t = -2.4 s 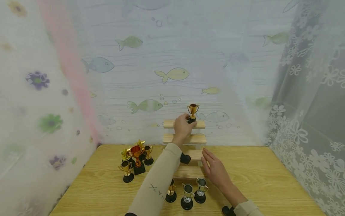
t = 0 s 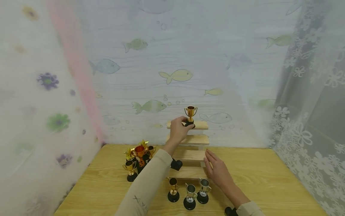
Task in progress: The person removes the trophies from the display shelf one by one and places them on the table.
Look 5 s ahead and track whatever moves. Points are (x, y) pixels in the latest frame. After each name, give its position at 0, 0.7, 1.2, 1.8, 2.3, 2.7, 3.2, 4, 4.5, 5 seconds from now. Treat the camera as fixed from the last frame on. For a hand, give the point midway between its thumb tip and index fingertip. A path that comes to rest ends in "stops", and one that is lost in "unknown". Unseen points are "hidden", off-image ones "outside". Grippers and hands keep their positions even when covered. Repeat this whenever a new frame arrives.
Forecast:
small gold trophy cup with black base: (190, 115) (184, 120) (179, 123) (174, 129) (173, 133) (171, 135) (169, 138) (167, 145) (165, 150) (161, 153)
left hand: (190, 123) (184, 127) (179, 130) (176, 135) (173, 140) (172, 141) (170, 144) (168, 152) (166, 156) (163, 159)

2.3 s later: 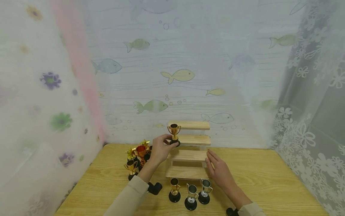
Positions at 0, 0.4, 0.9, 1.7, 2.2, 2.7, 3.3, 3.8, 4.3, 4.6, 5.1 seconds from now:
small gold trophy cup with black base: (174, 133) (173, 135) (170, 138) (169, 145) (166, 150) (162, 153) (159, 161) (157, 167) (156, 175) (158, 178) (158, 181)
left hand: (175, 140) (173, 141) (171, 144) (169, 152) (167, 156) (164, 159) (160, 167) (158, 173) (158, 181) (158, 185) (157, 188)

